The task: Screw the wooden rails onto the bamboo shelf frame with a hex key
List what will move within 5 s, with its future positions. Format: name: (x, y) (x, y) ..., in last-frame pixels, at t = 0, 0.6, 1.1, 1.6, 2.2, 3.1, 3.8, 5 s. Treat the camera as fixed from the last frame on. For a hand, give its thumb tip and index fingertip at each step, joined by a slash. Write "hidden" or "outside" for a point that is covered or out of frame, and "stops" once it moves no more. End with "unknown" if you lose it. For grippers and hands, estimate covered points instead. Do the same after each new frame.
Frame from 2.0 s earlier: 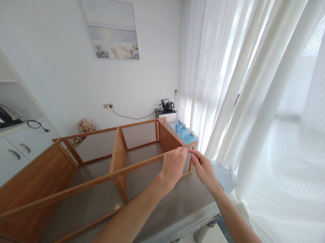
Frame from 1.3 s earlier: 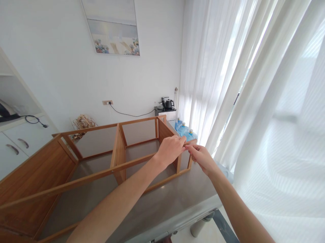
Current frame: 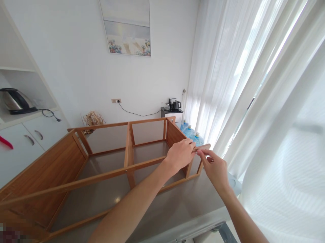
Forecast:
small metal hex key: hidden (199, 153) (209, 166) (206, 165) (204, 156) (199, 153) stops
right hand: (199, 152)/(199, 154) (203, 151)/(200, 156) (209, 168)/(203, 172) (209, 165)/(205, 162) (207, 160)/(207, 154) (202, 158)/(202, 154) (203, 157)/(200, 153) (202, 153)/(206, 154)

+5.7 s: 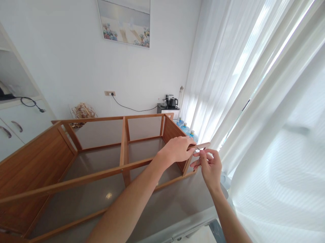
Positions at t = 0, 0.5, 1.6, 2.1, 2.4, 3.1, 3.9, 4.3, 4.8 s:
left hand: (196, 147)/(198, 145) (196, 147)/(198, 144) (195, 147)/(198, 144) (196, 146)/(203, 148) (196, 147)/(202, 149) (196, 147)/(201, 146) (195, 145)/(197, 147) (192, 143)/(197, 145) (191, 143)/(197, 146)

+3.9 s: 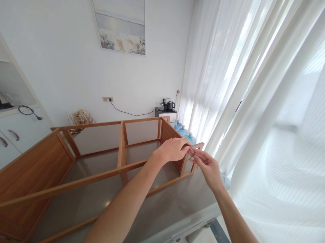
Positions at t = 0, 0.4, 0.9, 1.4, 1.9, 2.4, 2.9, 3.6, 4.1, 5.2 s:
right hand: (195, 155)/(194, 149) (195, 151)/(194, 150) (195, 151)/(198, 147) (199, 148)/(201, 140) (198, 154)/(195, 157) (192, 157)/(191, 152) (187, 160)/(189, 151) (201, 140)/(199, 142) (193, 158)/(192, 158) (201, 150)/(201, 151)

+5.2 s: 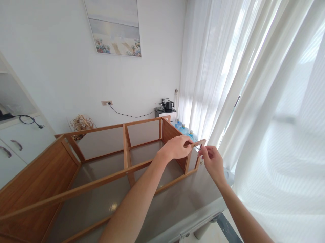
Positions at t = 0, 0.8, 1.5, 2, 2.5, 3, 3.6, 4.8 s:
left hand: (191, 146)/(195, 144) (190, 145)/(195, 144) (192, 148)/(194, 144) (192, 147)/(194, 145) (192, 148)/(195, 145) (193, 148)/(194, 146) (193, 148)/(194, 145) (182, 188)/(185, 183)
right hand: (203, 148)/(203, 149) (191, 153)/(192, 150) (205, 142)/(203, 143) (202, 151)/(202, 148) (200, 152)/(198, 151) (200, 151)/(198, 149) (204, 152)/(197, 147) (201, 162)/(203, 165)

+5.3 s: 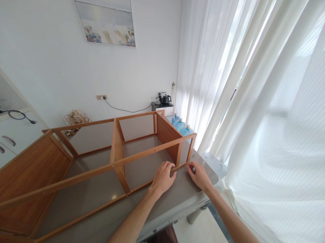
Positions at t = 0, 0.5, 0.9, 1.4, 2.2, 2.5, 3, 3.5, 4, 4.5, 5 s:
left hand: (175, 172)/(176, 168) (177, 169)/(175, 164) (177, 169)/(177, 167) (175, 166)/(175, 166) (174, 167)/(173, 161) (174, 167)/(173, 159) stops
right hand: (188, 167)/(188, 169) (185, 172)/(183, 172) (184, 170)/(183, 171) (181, 167)/(181, 170) (177, 166)/(178, 169) (178, 166)/(178, 167) (178, 166)/(178, 168) (179, 167)/(177, 166) (185, 168)/(184, 166) (184, 166)/(184, 168) (179, 166)/(182, 170)

